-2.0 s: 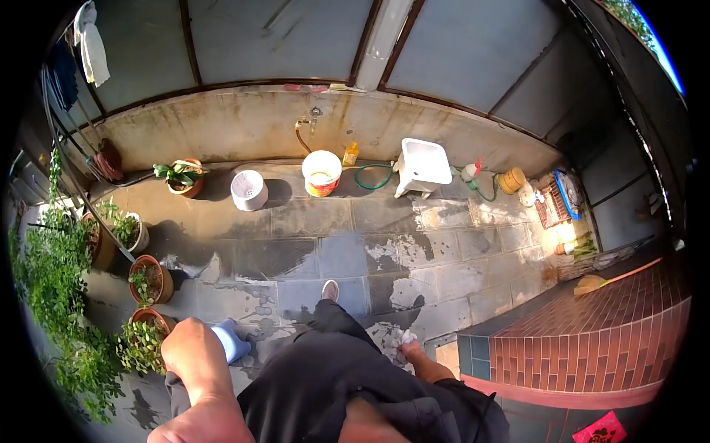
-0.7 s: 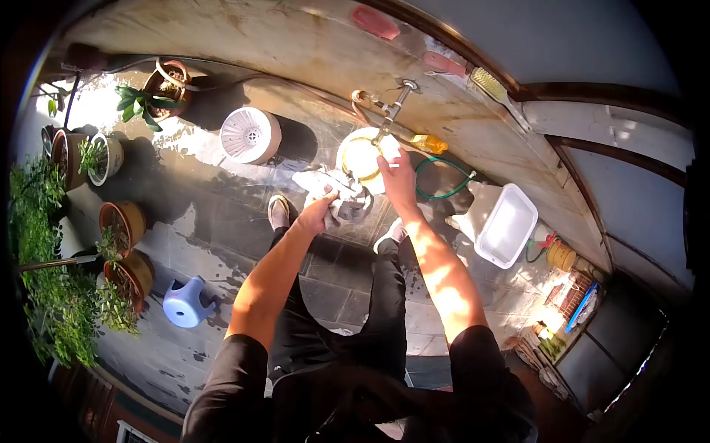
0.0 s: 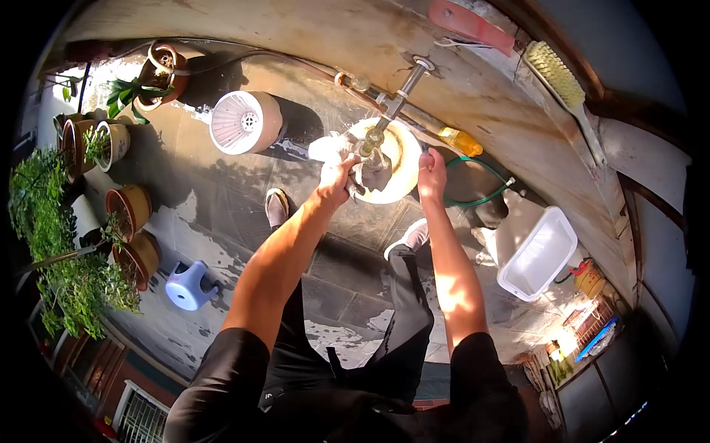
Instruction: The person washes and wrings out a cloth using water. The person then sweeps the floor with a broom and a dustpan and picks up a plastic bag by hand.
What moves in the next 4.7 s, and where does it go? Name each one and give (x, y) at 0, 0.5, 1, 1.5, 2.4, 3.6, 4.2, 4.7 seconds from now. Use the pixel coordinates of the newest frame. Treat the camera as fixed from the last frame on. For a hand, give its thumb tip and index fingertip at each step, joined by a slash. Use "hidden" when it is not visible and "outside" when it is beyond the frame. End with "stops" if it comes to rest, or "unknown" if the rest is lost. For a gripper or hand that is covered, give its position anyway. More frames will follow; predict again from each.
light grey cloth: (353, 158) (351, 159) (329, 159) (355, 157) (348, 167) (341, 151) (353, 164) (340, 169)
white bucket with red and yellow label: (384, 161) (338, 139) stops
left hand: (349, 157)/(350, 151) (350, 155)/(349, 153) (323, 143)/(333, 143) (340, 136)/(349, 137) (319, 134)/(319, 131) (315, 127)/(338, 138) (333, 137)/(347, 141) (350, 143)/(355, 145)
right hand: (409, 159)/(424, 150) (389, 149)/(401, 147) (363, 140)/(366, 129) (356, 137)/(356, 138) (375, 150)/(374, 147) (343, 148)/(348, 135) (363, 139)/(365, 142) (331, 166)/(332, 169)

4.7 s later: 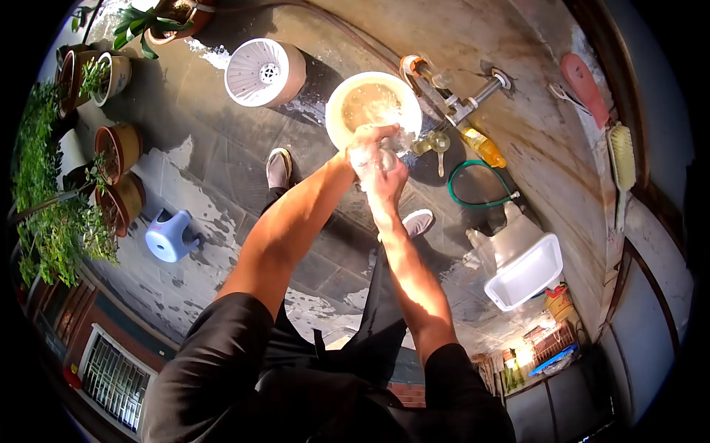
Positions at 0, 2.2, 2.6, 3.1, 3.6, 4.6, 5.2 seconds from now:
light grey cloth: (379, 153) (392, 139) (400, 145) (406, 140) (396, 139) (347, 136) (325, 150)
left hand: (396, 127)/(399, 130) (397, 111)/(391, 111) (404, 116)/(408, 108) (420, 132)/(420, 125) (402, 113)/(399, 113) (342, 113)/(339, 107) (323, 128)/(324, 121)
right hand: (373, 148)/(372, 150) (388, 149)/(392, 135) (425, 134)/(396, 125) (382, 160)/(380, 156) (384, 143)/(396, 125) (423, 137)/(429, 124) (393, 145)/(409, 142)

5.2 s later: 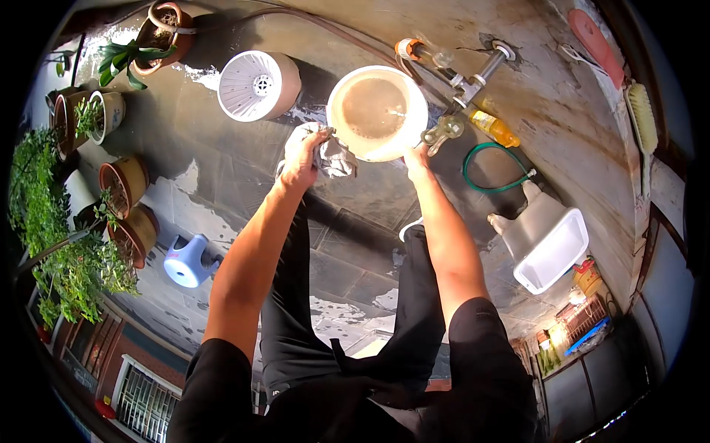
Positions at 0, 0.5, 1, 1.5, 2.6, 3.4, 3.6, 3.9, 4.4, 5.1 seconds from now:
light grey cloth: (328, 153) (358, 182) (402, 286) (414, 194) (231, 304) (268, 356) (296, 421) (186, 396) (204, 429) (188, 417)
white bucket with red and yellow label: (377, 113) (384, 125) stops
left hand: (323, 130)/(322, 123) (355, 151)/(359, 141) (437, 303)/(448, 227) (426, 185)/(433, 173) (111, 229)/(122, 198) (222, 363)/(223, 360) (243, 402)/(247, 398) (228, 401)/(227, 396) (206, 431)/(201, 427) (196, 419)/(189, 420)
right hand: (400, 137)/(416, 132) (422, 167)/(427, 160) (436, 307)/(394, 287) (388, 192)/(388, 180) (201, 263)/(215, 250) (296, 363)/(302, 359) (299, 415)/(309, 403) (199, 403)/(187, 393) (206, 430)/(196, 425) (184, 416)/(184, 415)

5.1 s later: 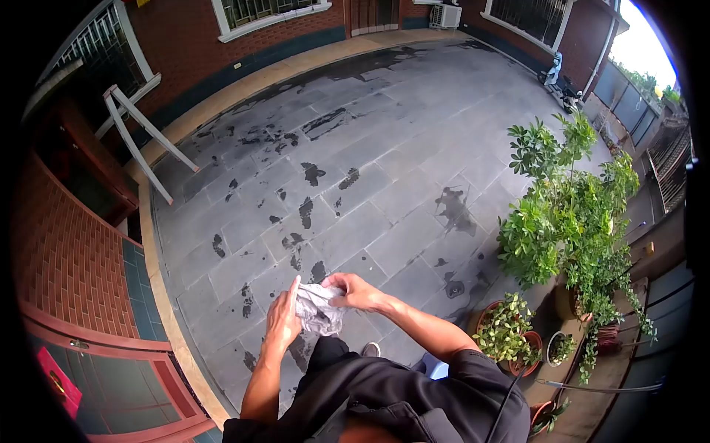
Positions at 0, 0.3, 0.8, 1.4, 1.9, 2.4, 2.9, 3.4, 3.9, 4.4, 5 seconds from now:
light grey cloth: (318, 308) (331, 204) (375, 113) (379, 66) (419, 41) (433, 60) (435, 46) (428, 10) (426, 36) (413, 29) (402, 37)
left hand: (295, 311)/(296, 275) (310, 221)/(317, 204) (370, 104)/(370, 108) (358, 56)/(360, 55) (409, 41)/(417, 46) (431, 54)/(432, 59) (434, 41)/(435, 43) (423, 11)/(420, 8) (430, 31)/(430, 33) (408, 23)/(410, 22) (388, 20)/(392, 19)
right hand: (332, 303)/(322, 284) (343, 179)/(340, 178) (385, 102)/(383, 104) (400, 59)/(395, 63) (432, 34)/(424, 31) (436, 61)/(436, 65) (444, 48)/(443, 50) (440, 16)/(441, 15) (427, 18)/(422, 18) (413, 15)/(407, 16) (397, 31)/(392, 34)

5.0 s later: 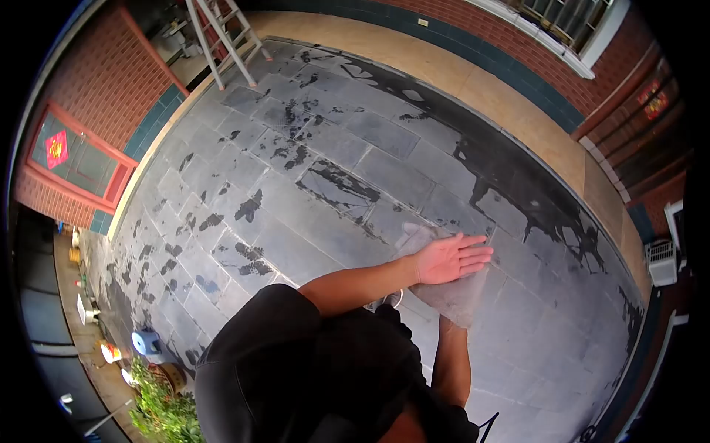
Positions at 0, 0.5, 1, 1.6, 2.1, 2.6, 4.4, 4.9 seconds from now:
light grey cloth: (449, 286) (429, 236) (404, 169) (286, 71) (230, 11) outside hidden hidden
left hand: (462, 228)/(485, 237) (293, 259)/(288, 256) (264, 262)/(268, 264) (217, 169)/(220, 174) (198, 123)/(201, 125) (183, 93)/(184, 96) unknown
right hand: (473, 262)/(462, 250) (417, 196)/(408, 199) (376, 156)/(374, 165) (280, 74)/(279, 69) (227, 9)/(227, 10) outside unknown

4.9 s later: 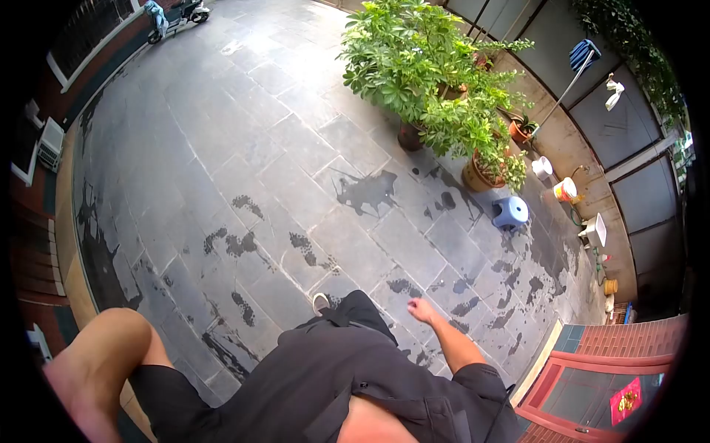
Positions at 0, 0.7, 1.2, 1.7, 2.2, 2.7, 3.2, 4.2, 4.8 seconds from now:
broom with grey handle: hidden hidden hidden (399, 44) (399, 44) (399, 44) (399, 44) (384, 42) (316, 41)
right hand: (408, 311)/(409, 307) (321, 100)/(321, 100) (328, 80)/(329, 82) (322, 34)/(322, 36) (332, 11)/(333, 13) outside (390, 3)/(388, 5) (392, 6)/(392, 6) outside

